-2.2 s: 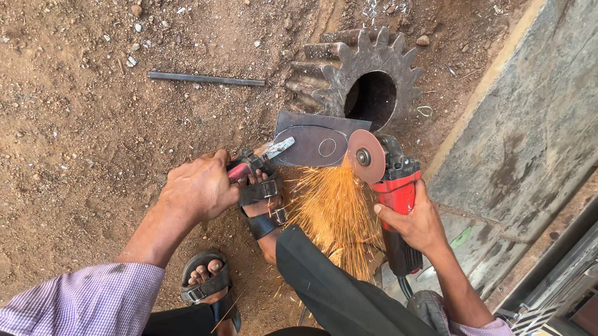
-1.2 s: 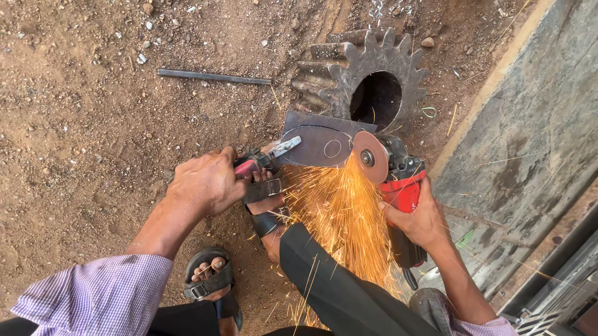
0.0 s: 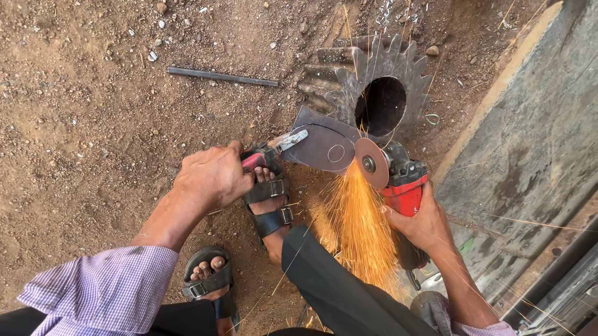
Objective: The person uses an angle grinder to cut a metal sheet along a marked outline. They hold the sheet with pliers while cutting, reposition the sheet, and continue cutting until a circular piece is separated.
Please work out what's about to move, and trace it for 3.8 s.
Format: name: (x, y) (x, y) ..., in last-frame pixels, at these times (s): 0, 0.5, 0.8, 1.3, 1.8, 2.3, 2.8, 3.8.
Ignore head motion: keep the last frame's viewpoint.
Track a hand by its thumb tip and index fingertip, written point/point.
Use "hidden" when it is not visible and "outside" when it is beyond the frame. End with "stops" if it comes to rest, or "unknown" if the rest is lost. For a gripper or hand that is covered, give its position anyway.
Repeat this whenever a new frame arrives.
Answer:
red and black angle grinder: (404, 197) (404, 197) (405, 194) (412, 197) (406, 207) (407, 208) (406, 210) (405, 192)
red-handled pliers: (275, 151) (276, 151) (277, 150) (279, 153) (248, 132) (245, 145) (242, 154) (257, 141)
metal sheet with marked outline: (328, 145) (329, 145) (330, 146) (334, 143) (316, 127) (313, 132) (313, 133) (325, 133)
left hand: (254, 169)/(233, 163) (252, 172)/(235, 161) (254, 172)/(237, 162) (265, 173)/(240, 157) (231, 155)/(224, 121) (234, 167)/(227, 116) (233, 180)/(222, 123) (226, 145)/(218, 154)
right hand: (385, 210)/(414, 182) (386, 209)/(415, 182) (387, 206)/(417, 175) (394, 207)/(417, 178) (389, 216)/(409, 192) (391, 217)/(411, 192) (390, 219)/(409, 197) (389, 210)/(410, 183)

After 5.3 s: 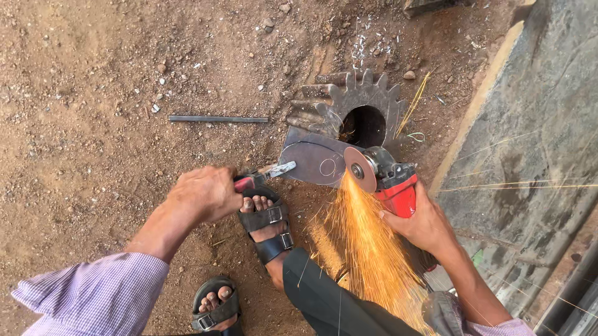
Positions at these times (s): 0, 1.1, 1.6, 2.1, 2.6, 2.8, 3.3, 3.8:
red and black angle grinder: (397, 196) (403, 183) (405, 208) (400, 208) (401, 201) (402, 196) (406, 190) (409, 183)
red-handled pliers: (261, 176) (267, 179) (265, 186) (265, 187) (266, 187) (267, 186) (271, 185) (273, 182)
left hand: (251, 188)/(226, 200) (246, 194)/(230, 199) (249, 203)/(233, 198) (243, 202)/(231, 208) (245, 203)/(230, 203) (240, 204)/(230, 201) (246, 203)/(232, 207) (251, 201)/(236, 203)
right hand: (384, 214)/(405, 183) (391, 203)/(416, 156) (391, 223)/(410, 197) (386, 225)/(403, 194) (386, 219)/(405, 189) (387, 213)/(407, 179) (394, 208)/(412, 171) (399, 204)/(416, 165)

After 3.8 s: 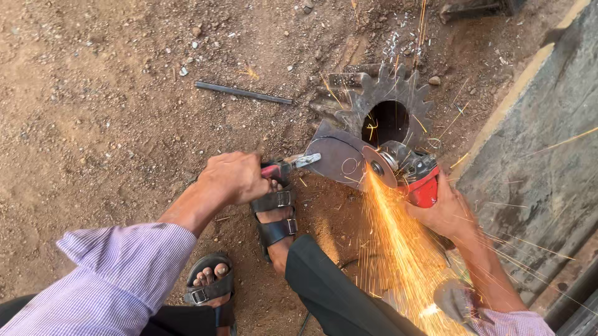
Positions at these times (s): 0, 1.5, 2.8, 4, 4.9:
red and black angle grinder: (420, 188) (409, 221) (415, 197) (430, 180) (434, 171)
red-handled pliers: (287, 166) (282, 163) (277, 166) (288, 161) (292, 154)
left hand: (263, 181)/(246, 182) (267, 171)/(253, 165) (261, 183)/(247, 168) (270, 179)/(259, 166) (269, 165)/(264, 158)
right hand: (407, 206)/(429, 170) (393, 236)/(412, 213) (401, 217)/(427, 178) (418, 202)/(442, 149) (422, 195)/(447, 132)

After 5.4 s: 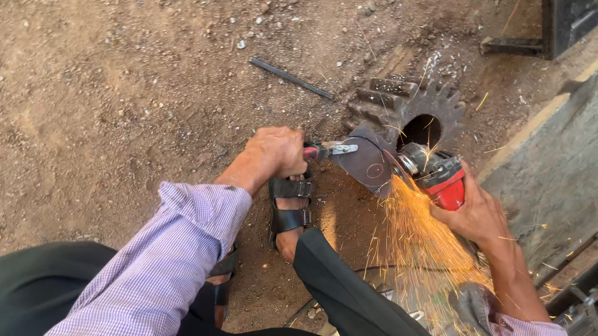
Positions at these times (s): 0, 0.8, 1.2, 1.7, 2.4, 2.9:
red and black angle grinder: (446, 189) (432, 218) (436, 216) (437, 211) (442, 205) (429, 223)
red-handled pliers: (323, 150) (305, 165) (307, 167) (308, 170) (308, 172) (301, 174)
metal sheet with marked outline: (368, 160) (361, 162) (363, 162) (363, 162) (363, 163) (356, 165)
left hand: (301, 158)/(294, 149) (294, 180)/(275, 172) (293, 183)/(279, 170) (293, 189)/(282, 174) (297, 193)/(283, 172) (294, 196)/(278, 171)
right hand: (431, 207)/(465, 157) (418, 233)/(444, 202) (419, 230)/(441, 204) (420, 227)/(447, 194) (424, 217)/(452, 186) (413, 236)/(445, 204)

